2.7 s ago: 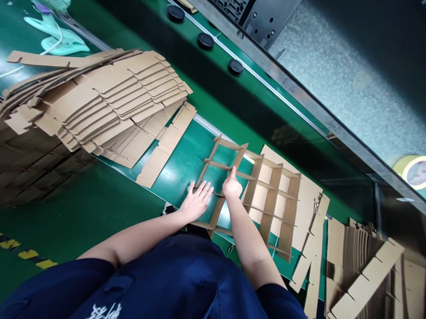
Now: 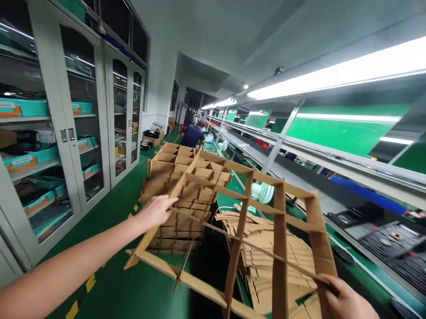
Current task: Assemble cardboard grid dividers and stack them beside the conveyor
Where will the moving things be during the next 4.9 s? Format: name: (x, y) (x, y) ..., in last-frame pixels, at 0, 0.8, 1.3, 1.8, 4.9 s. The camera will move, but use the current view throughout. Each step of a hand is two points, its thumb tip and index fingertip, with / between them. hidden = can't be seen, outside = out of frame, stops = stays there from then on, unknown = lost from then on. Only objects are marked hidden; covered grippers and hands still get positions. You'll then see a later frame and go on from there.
assembled cardboard grid divider: (236, 239) (199, 162) (201, 165) (195, 163) (180, 155)
left hand: (170, 208)/(178, 199) (164, 144)/(161, 138) (159, 157)/(156, 156) (157, 161)/(151, 160) unknown
right hand: (308, 265)/(302, 261) (227, 158)/(229, 157) (232, 162)/(228, 163) (238, 171)/(232, 170) unknown

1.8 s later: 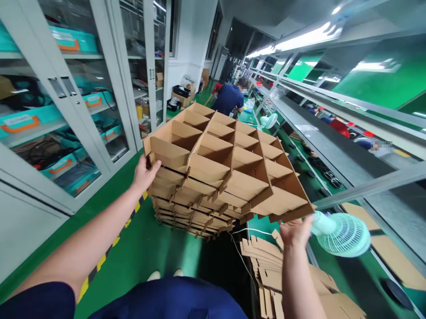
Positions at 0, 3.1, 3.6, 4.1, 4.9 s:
assembled cardboard grid divider: (226, 159) (206, 140) (206, 140) (206, 140) hidden

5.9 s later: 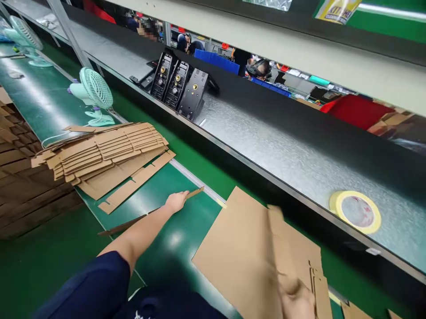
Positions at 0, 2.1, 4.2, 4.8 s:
short slotted cardboard strip: (153, 213) (182, 195) (169, 208) (171, 206)
long slotted cardboard strip: (285, 261) (248, 218) stops
long slotted cardboard strip: hidden hidden (315, 314) (251, 250)
left hand: (185, 199)/(189, 193) (183, 199)/(187, 187) (164, 214)/(165, 205) (163, 214)/(166, 207)

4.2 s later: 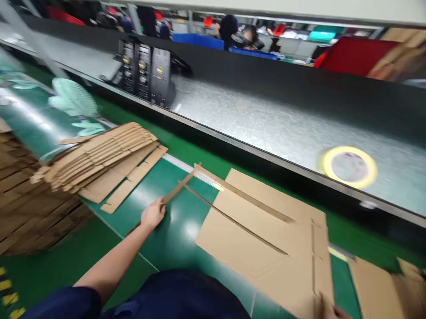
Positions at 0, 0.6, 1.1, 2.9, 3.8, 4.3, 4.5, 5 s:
short slotted cardboard strip: (166, 199) (168, 198) (165, 197) (160, 204) stops
long slotted cardboard strip: (321, 270) (250, 224) (204, 231) (221, 244) stops
long slotted cardboard strip: hidden hidden hidden (286, 238) (193, 262) (196, 266) (198, 268) (202, 267)
left hand: (162, 206)/(162, 197) (160, 206)/(163, 199) (155, 208)/(156, 196) (135, 228)/(139, 221) (128, 234)/(131, 218) (128, 235)/(134, 221) (129, 240)/(135, 225) (138, 240)/(133, 226)
right hand: (317, 283)/(321, 298) (253, 250)/(269, 240) (205, 236)/(206, 224) (292, 273)/(289, 259) (203, 274)/(195, 263) unknown

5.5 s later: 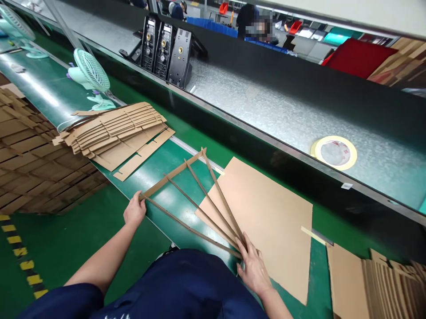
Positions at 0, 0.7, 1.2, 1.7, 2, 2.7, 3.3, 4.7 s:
short slotted cardboard strip: (168, 177) (112, 183) (159, 181) (160, 181) (160, 181) (161, 182) (157, 185) (157, 185)
long slotted cardboard strip: (224, 200) (198, 201) (230, 178) (227, 177) stops
long slotted cardboard strip: (214, 206) (188, 212) (220, 196) (211, 192) (215, 187) (218, 188) (221, 189) (210, 187)
long slotted cardboard strip: (203, 213) (176, 226) (208, 211) stops
long slotted cardboard strip: (190, 229) (172, 233) (187, 228) (187, 228) (187, 228) (187, 228) (187, 228) (167, 227)
short slotted cardboard strip: (145, 153) (145, 153) (145, 153) (145, 153) (145, 153) (145, 153) (143, 153) (274, 243)
left hand: (144, 199)/(141, 191) (116, 129)/(96, 105) (164, 188)/(157, 181) (163, 189)/(160, 182) (163, 192)/(160, 186) (162, 196)/(158, 185) (125, 180)/(122, 172) (237, 270)/(242, 268)
right hand: (241, 262)/(236, 239) (250, 244)/(243, 245) (268, 204)/(266, 200) (245, 209)/(244, 203) (252, 206)/(249, 203) (236, 236)/(239, 237) (249, 210)/(250, 204) (262, 275)/(260, 273)

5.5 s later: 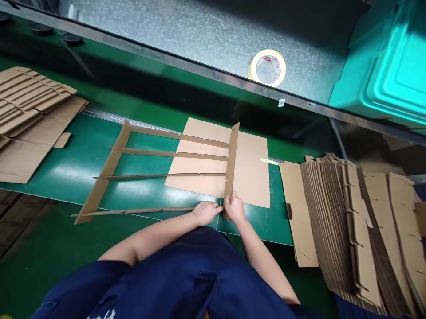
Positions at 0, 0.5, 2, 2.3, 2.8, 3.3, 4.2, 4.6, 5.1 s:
left hand: (217, 212)/(221, 211) (214, 214)/(220, 214) (215, 214)/(221, 212) (221, 215)/(221, 212) (216, 183)/(220, 183) (217, 184)/(220, 186) (218, 185)/(220, 187) (220, 187)/(220, 187) (220, 162)/(224, 160)
right hand: (228, 196)/(228, 195) (227, 196)/(229, 195) (225, 192)/(227, 194) (225, 193)/(227, 193) (230, 174)/(229, 176) (233, 176)/(233, 175) (231, 174)/(229, 177) (228, 175)/(228, 179) (230, 172)/(230, 175)

